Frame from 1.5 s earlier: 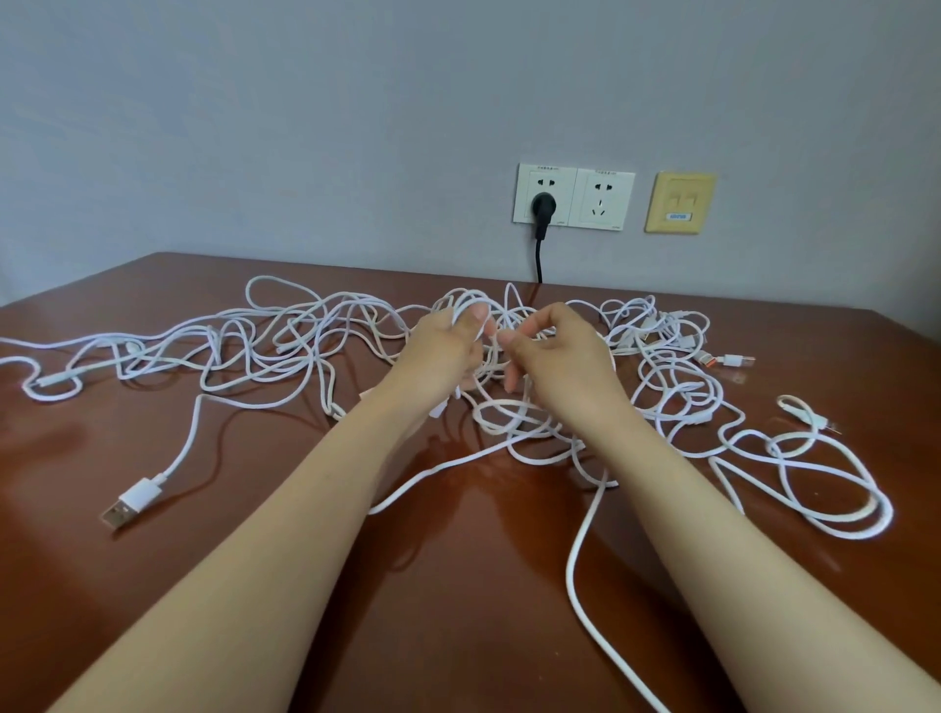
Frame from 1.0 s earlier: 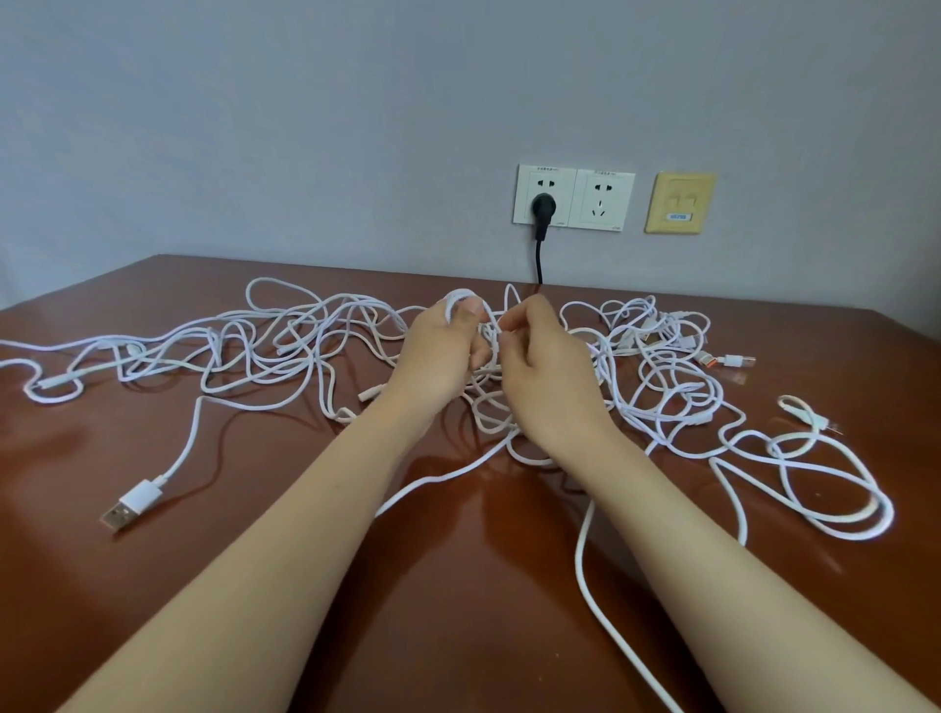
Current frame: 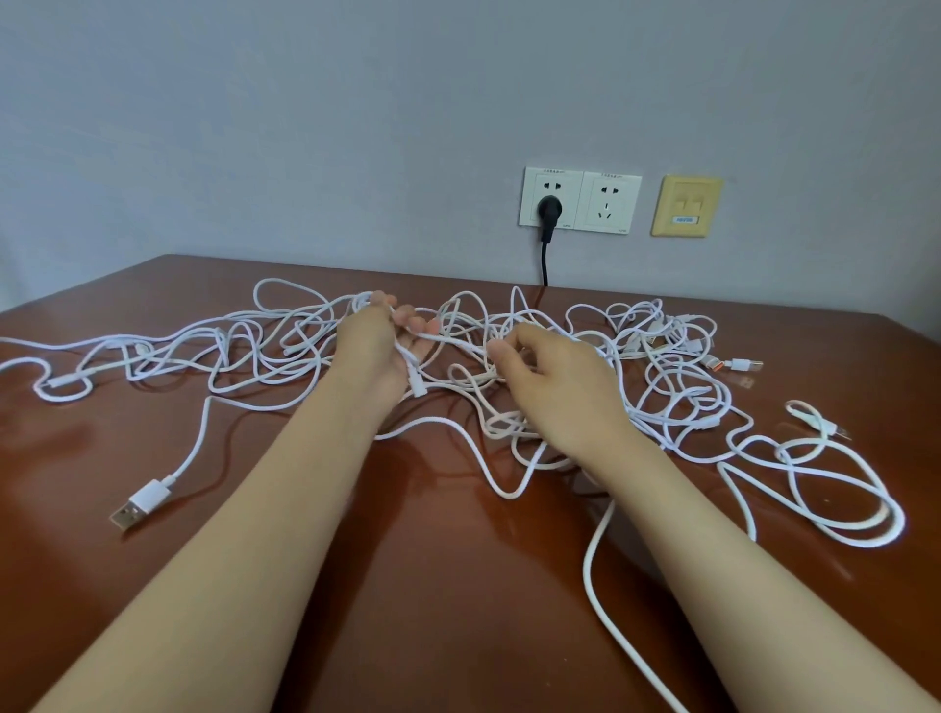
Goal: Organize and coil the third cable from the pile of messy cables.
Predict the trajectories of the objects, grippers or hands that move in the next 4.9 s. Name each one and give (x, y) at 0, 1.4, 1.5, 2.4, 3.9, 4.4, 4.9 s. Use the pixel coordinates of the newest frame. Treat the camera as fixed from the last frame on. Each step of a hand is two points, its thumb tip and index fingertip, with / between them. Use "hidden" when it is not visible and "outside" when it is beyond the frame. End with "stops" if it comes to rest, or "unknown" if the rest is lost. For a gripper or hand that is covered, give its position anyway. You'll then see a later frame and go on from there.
white USB cable: (407, 356) (504, 366) (489, 350) (478, 301) (448, 355) (467, 401) (492, 343)
left hand: (384, 297)/(394, 299) (533, 343)/(524, 393) (505, 323)/(497, 365) (482, 296)/(502, 321) (436, 264)/(456, 325) unknown
right hand: (490, 332)/(505, 367) (517, 330)/(522, 349) (516, 338)/(517, 361) (500, 331)/(490, 348) (480, 339)/(470, 350) (505, 346)/(540, 322) (524, 307)/(526, 329)

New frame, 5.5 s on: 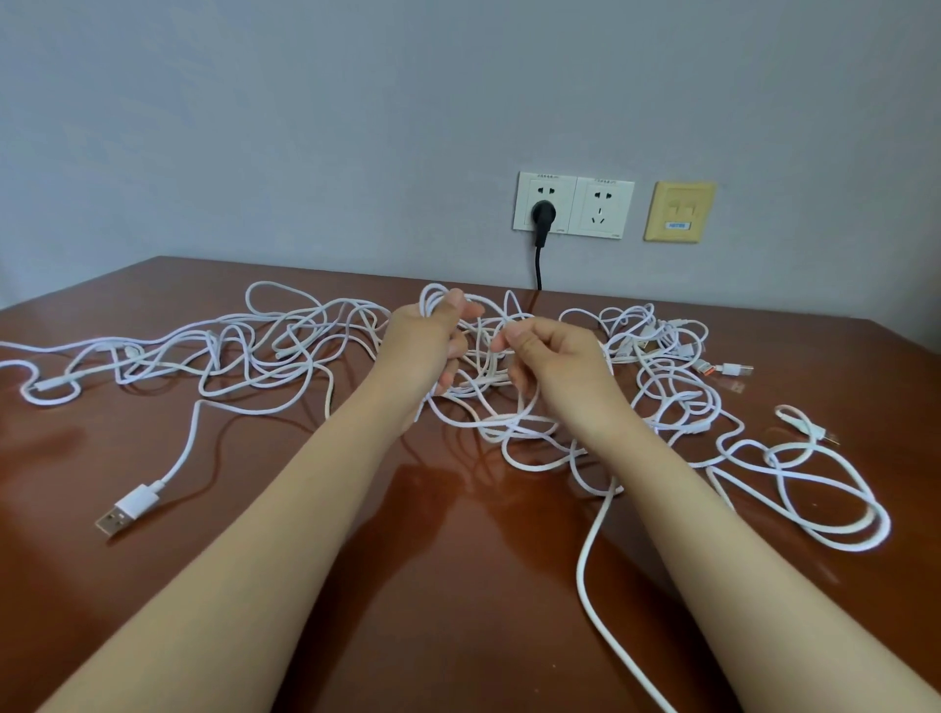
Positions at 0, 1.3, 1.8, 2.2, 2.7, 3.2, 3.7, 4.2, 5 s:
white USB cable: (435, 300) (402, 338) (374, 337) (449, 376) (461, 404) (493, 376) (419, 354) (456, 304) (417, 334)
left hand: (456, 288)/(482, 318) (376, 260)/(403, 280) (340, 259)/(364, 277) (462, 296)/(472, 340) (539, 335)/(515, 394) (539, 355)/(531, 400) (445, 275)/(459, 312) (484, 285)/(497, 321) (400, 259)/(425, 284)
right hand: (508, 322)/(493, 354) (444, 362)/(448, 394) (466, 352)/(505, 391) (467, 347)/(454, 367) (500, 364)/(517, 358) (514, 314)/(530, 360) (501, 328)/(499, 371) (490, 338)/(491, 372) (474, 331)/(491, 358)

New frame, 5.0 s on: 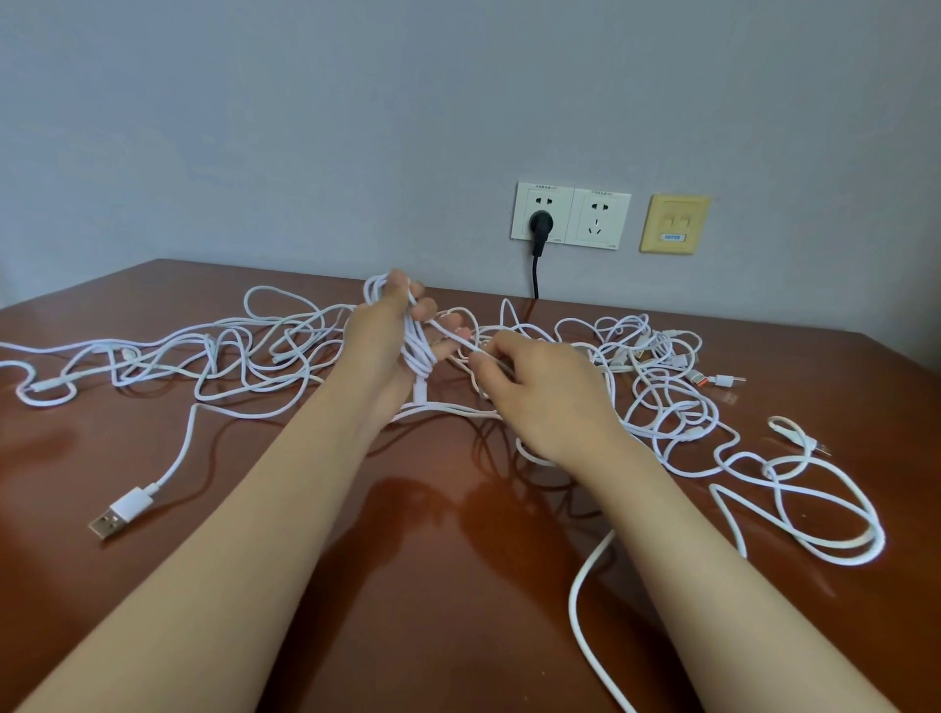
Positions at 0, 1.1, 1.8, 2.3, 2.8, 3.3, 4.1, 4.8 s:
white USB cable: (413, 341) (446, 400) (439, 384) (472, 348) (439, 323) (417, 303) (378, 330) (447, 399)
left hand: (398, 267)/(422, 292) (474, 284)/(479, 373) (498, 300)/(484, 357) (471, 292)/(456, 370) (467, 289)/(473, 334) (440, 276)/(454, 324) (352, 242)/(379, 277) (476, 288)/(474, 369)
right hand: (470, 339)/(486, 366) (481, 359)/(475, 336) (468, 357)/(502, 359) (497, 333)/(504, 366) (494, 350)/(517, 380) (492, 339)/(491, 367) (499, 360)/(507, 393) (478, 338)/(488, 371)

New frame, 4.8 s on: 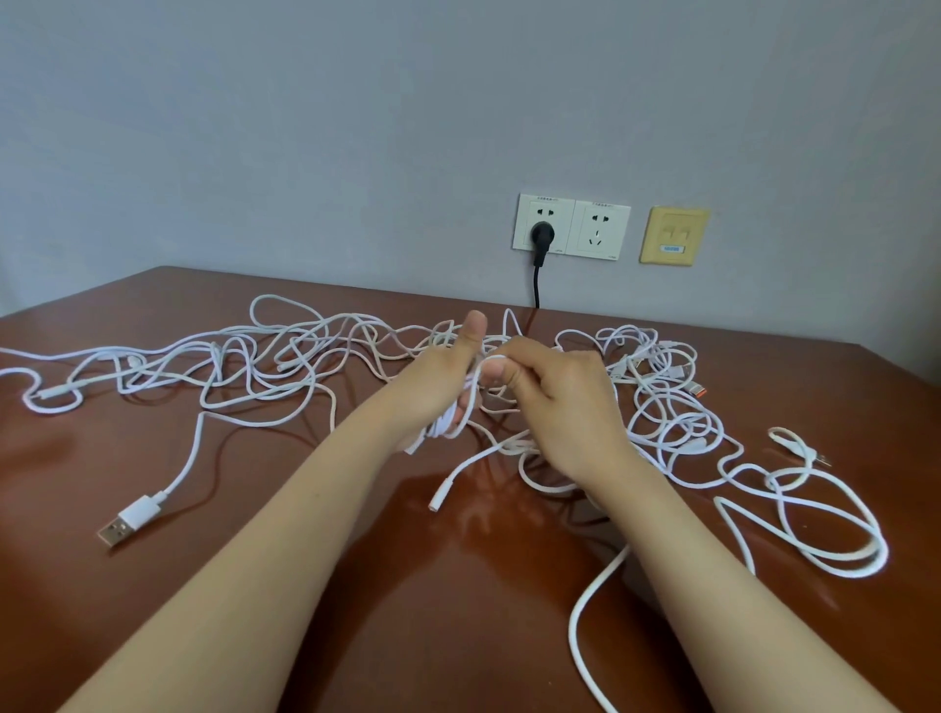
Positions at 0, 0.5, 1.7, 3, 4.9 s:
white USB cable: (453, 409) (466, 418) (436, 369) (408, 364) hidden
left hand: (482, 300)/(479, 379) (535, 398)/(518, 410) (450, 291)/(471, 331) (397, 293)/(415, 323) unknown
right hand: (484, 349)/(493, 382) (496, 373)/(517, 386) (514, 337)/(510, 323) (461, 382)/(463, 392) unknown

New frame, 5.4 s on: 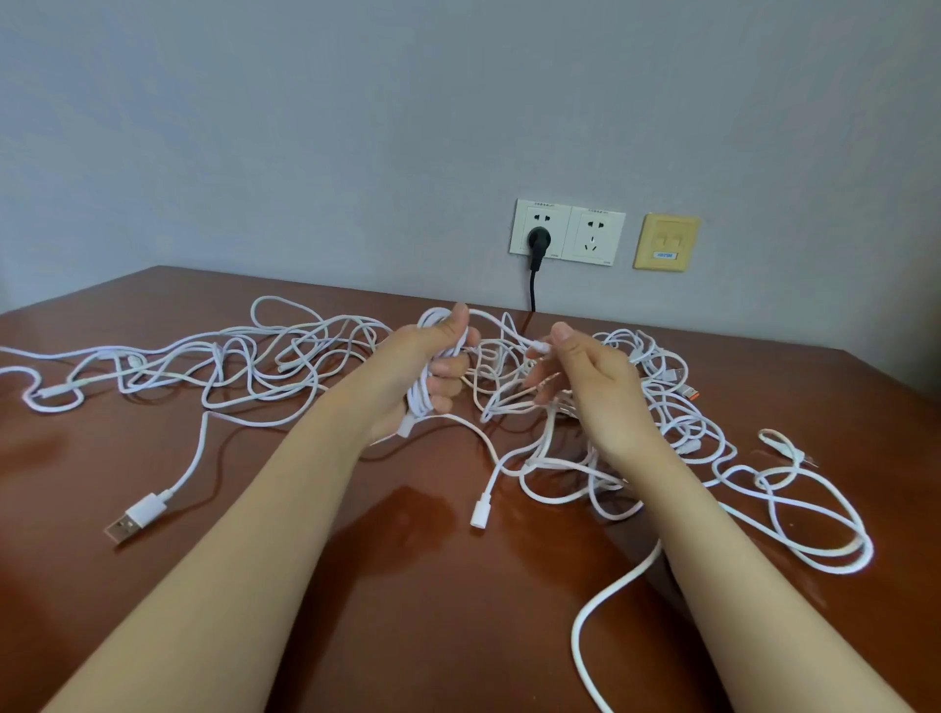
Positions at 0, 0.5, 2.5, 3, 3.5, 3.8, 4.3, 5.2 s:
white USB cable: (423, 375) (440, 378) (521, 378) (527, 387) (532, 403) (537, 387) (556, 416) (529, 344)
left hand: (473, 303)/(478, 343) (452, 298)/(469, 335) unknown
right hand: (553, 321)/(527, 366) (587, 347)/(577, 334) (490, 349)/(529, 373) (522, 337)/(521, 395) (539, 330)/(587, 374) (560, 335)/(555, 390) (564, 343)/(570, 366) (513, 367)/(512, 412)

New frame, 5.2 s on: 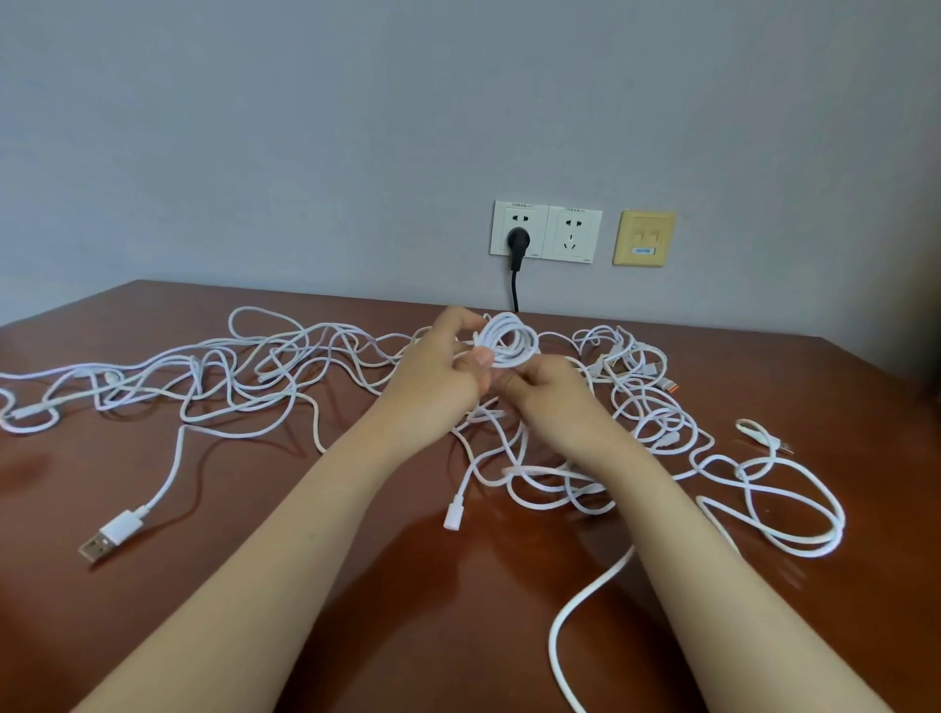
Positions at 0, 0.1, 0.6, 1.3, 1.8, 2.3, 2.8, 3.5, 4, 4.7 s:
white USB cable: (503, 344) (511, 342) (459, 350) (493, 399) (531, 402) (479, 327) (473, 356) (497, 395) (532, 382) (490, 324)
left hand: (484, 346)/(496, 335) (487, 348)/(494, 355) (447, 353)/(444, 343) (485, 400)/(501, 396) (513, 407)/(521, 379) (454, 335)/(471, 309) (469, 362)/(482, 351) (497, 401)/(512, 379) (576, 418)/(533, 359) (493, 329)/(484, 324)
right hand: (489, 368)/(488, 413) (488, 385)/(486, 409) (497, 427)/(489, 397) (482, 377)/(495, 375) (518, 365)/(521, 369) (484, 359)/(500, 401) (507, 397)/(492, 387) (497, 370)/(501, 388) (526, 365)/(523, 358) (504, 327)/(498, 319)

